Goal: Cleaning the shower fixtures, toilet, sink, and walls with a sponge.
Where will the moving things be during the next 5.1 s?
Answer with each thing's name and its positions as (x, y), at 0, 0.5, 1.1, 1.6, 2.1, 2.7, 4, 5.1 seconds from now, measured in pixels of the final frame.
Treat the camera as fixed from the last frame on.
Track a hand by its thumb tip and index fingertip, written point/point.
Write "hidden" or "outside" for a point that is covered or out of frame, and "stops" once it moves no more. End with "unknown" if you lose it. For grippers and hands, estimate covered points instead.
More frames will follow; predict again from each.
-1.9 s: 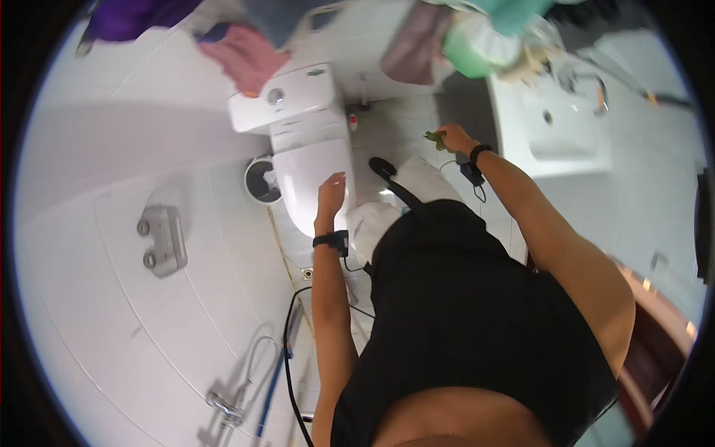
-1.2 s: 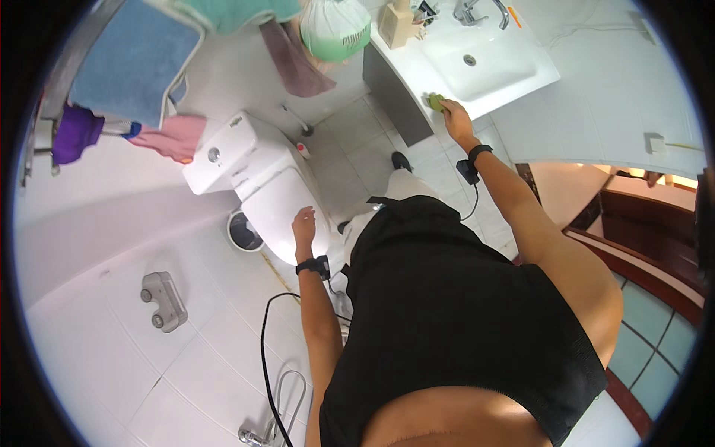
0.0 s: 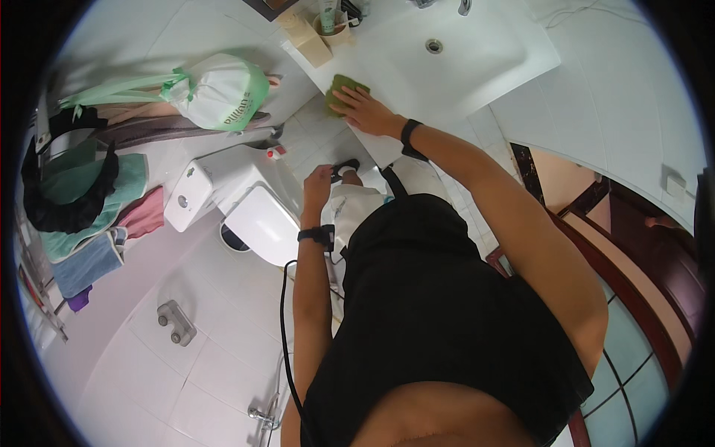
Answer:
green sponge: (346, 95) (366, 125) (434, 113) (463, 107) (386, 127) (429, 110) (428, 94) (551, 55)
left hand: (326, 169)/(330, 164) (350, 155)/(354, 152) (366, 148)/(369, 137) (361, 157)/(364, 145) (346, 172)/(350, 164) (392, 135)/(392, 117) (420, 148)/(420, 129) (428, 130)/(420, 110)
right hand: (345, 118)/(331, 105) (374, 147)/(356, 140) (428, 130)/(419, 113) (456, 124)/(455, 103) (377, 152)/(374, 130) (437, 133)/(424, 123) (421, 110)/(416, 106) (534, 60)/(540, 47)

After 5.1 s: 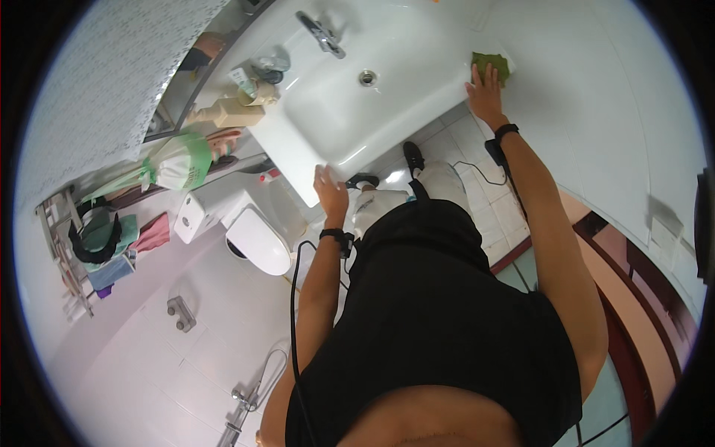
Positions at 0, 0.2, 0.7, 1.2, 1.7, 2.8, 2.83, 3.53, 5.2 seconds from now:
green sponge: (489, 68) (486, 49) (483, 47) (462, 88) (484, 183) (536, 252) (539, 252) (550, 234) hidden
left hand: (339, 181)/(328, 164) (339, 182)/(329, 165) (339, 181)/(326, 166) (344, 185)/(333, 170) (355, 197)/(349, 180) (423, 252)/(422, 248) (426, 253)/(425, 249) (443, 223)/(443, 220) unknown
right hand: (466, 81)/(474, 61) (464, 57)/(467, 40) (468, 54)/(464, 38) (461, 101)/(451, 91) (486, 180)/(483, 172) (538, 253)/(540, 244) (539, 253)/(541, 244) (551, 238)/(554, 229) unknown

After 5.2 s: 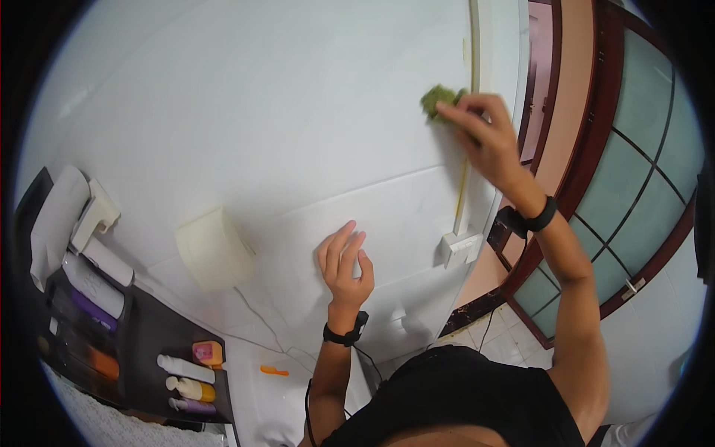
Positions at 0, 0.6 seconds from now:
left hand: (358, 251)/(363, 234) (357, 252)/(374, 245)
right hand: (462, 126)/(443, 105) outside

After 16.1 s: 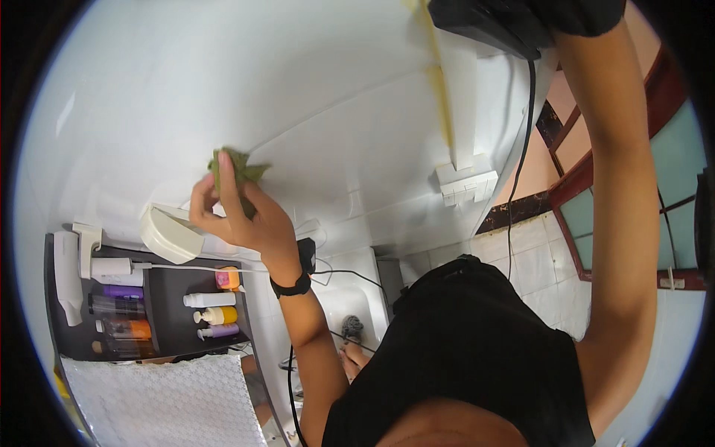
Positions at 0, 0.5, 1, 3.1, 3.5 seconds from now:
green sponge: (236, 179) (229, 200) (259, 185) (512, 82) (536, 2)
left hand: (240, 185)/(228, 154) (236, 200)/(210, 184) (272, 183)/(232, 173) (292, 195)/(306, 185) (293, 202)/(306, 193)

